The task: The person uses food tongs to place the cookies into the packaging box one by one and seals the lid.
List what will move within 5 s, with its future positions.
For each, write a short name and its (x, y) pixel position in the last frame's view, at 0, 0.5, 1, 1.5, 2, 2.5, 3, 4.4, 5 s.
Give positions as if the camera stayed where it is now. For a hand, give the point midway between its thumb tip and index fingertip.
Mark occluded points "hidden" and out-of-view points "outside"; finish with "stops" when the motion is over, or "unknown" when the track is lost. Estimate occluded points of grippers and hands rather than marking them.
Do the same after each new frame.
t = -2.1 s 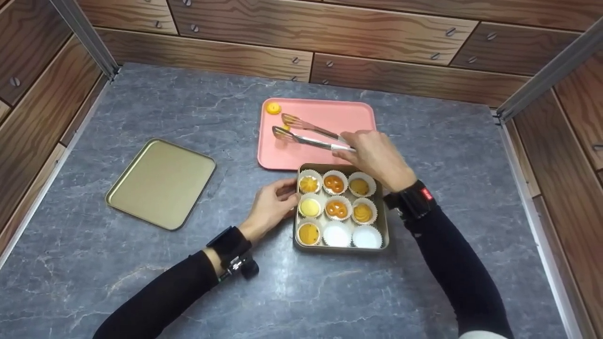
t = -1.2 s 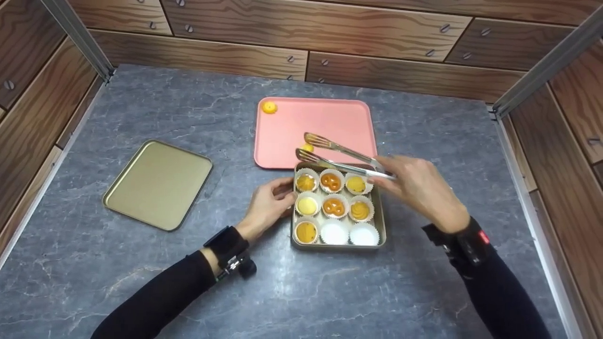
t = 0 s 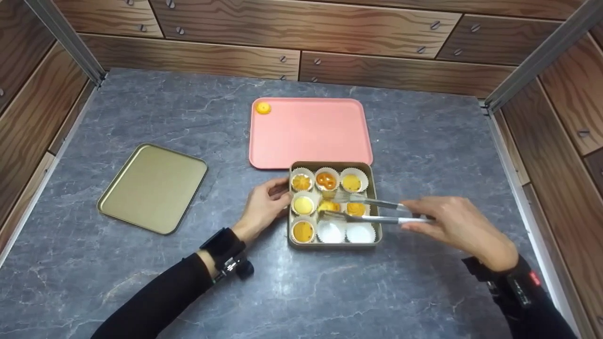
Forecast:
metal food tongs: (398, 213) (399, 223) (395, 225) (398, 223) (389, 192) (359, 149) (339, 128) (308, 117) (300, 114)
round yellow swirl cookie: (327, 206) (328, 224) (327, 227) stops
right hand: (407, 219) (409, 229) (406, 230) (408, 230) (397, 201) (366, 161) (350, 144) (319, 131) (312, 131)

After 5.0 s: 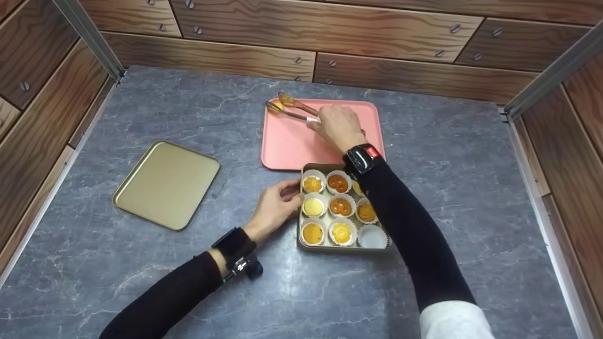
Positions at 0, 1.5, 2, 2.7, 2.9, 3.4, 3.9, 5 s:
metal food tongs: (314, 116) (338, 125) (340, 127) (372, 146) (383, 156) (411, 179) (444, 194) (449, 232)
round yellow cookie: (277, 107) (292, 119) (295, 120) (315, 128) (324, 135) (345, 154) (365, 170) (372, 237)
right hand: (325, 133) (347, 142) (348, 142) (379, 161) (388, 169) (416, 190) (448, 204) (462, 247)

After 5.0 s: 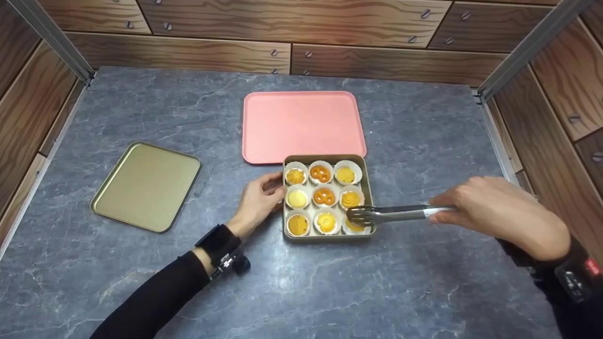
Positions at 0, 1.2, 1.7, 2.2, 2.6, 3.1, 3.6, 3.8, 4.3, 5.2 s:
metal food tongs: (427, 212) (416, 184) (423, 166) stops
left hand: (295, 185) (294, 185) (294, 185) (294, 185) (294, 185) (295, 185) (273, 176) (243, 167) (172, 156) (122, 161)
right hand: (440, 225) (425, 192) (430, 172) (426, 175) (426, 182) (429, 178) (413, 179) (401, 185) (380, 191) (354, 194)

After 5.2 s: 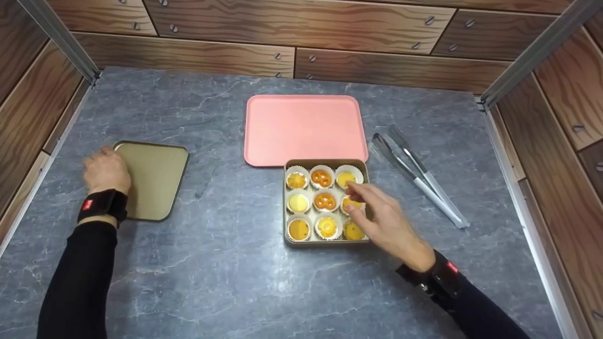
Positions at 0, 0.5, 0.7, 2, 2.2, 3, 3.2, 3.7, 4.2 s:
square gold tin lid: (144, 181) (166, 170) (179, 157) (304, 140) (316, 147) (332, 175) (333, 184) (328, 197) (329, 197)
left hand: (125, 160) (135, 167) (150, 155) (264, 146) (271, 149) (292, 178) (296, 192) (297, 201) (296, 198)
right hand: (354, 199) (330, 188) (318, 177) (361, 157) (369, 164) (379, 170) (379, 178) (372, 188) (372, 185)

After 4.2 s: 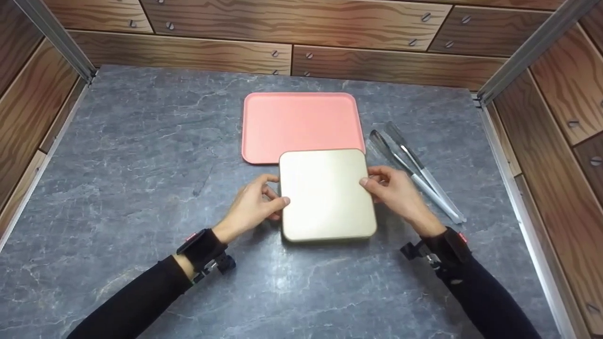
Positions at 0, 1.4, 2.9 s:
left hand: (294, 194) (295, 193) (304, 203)
right hand: (370, 181) (372, 183) (368, 209)

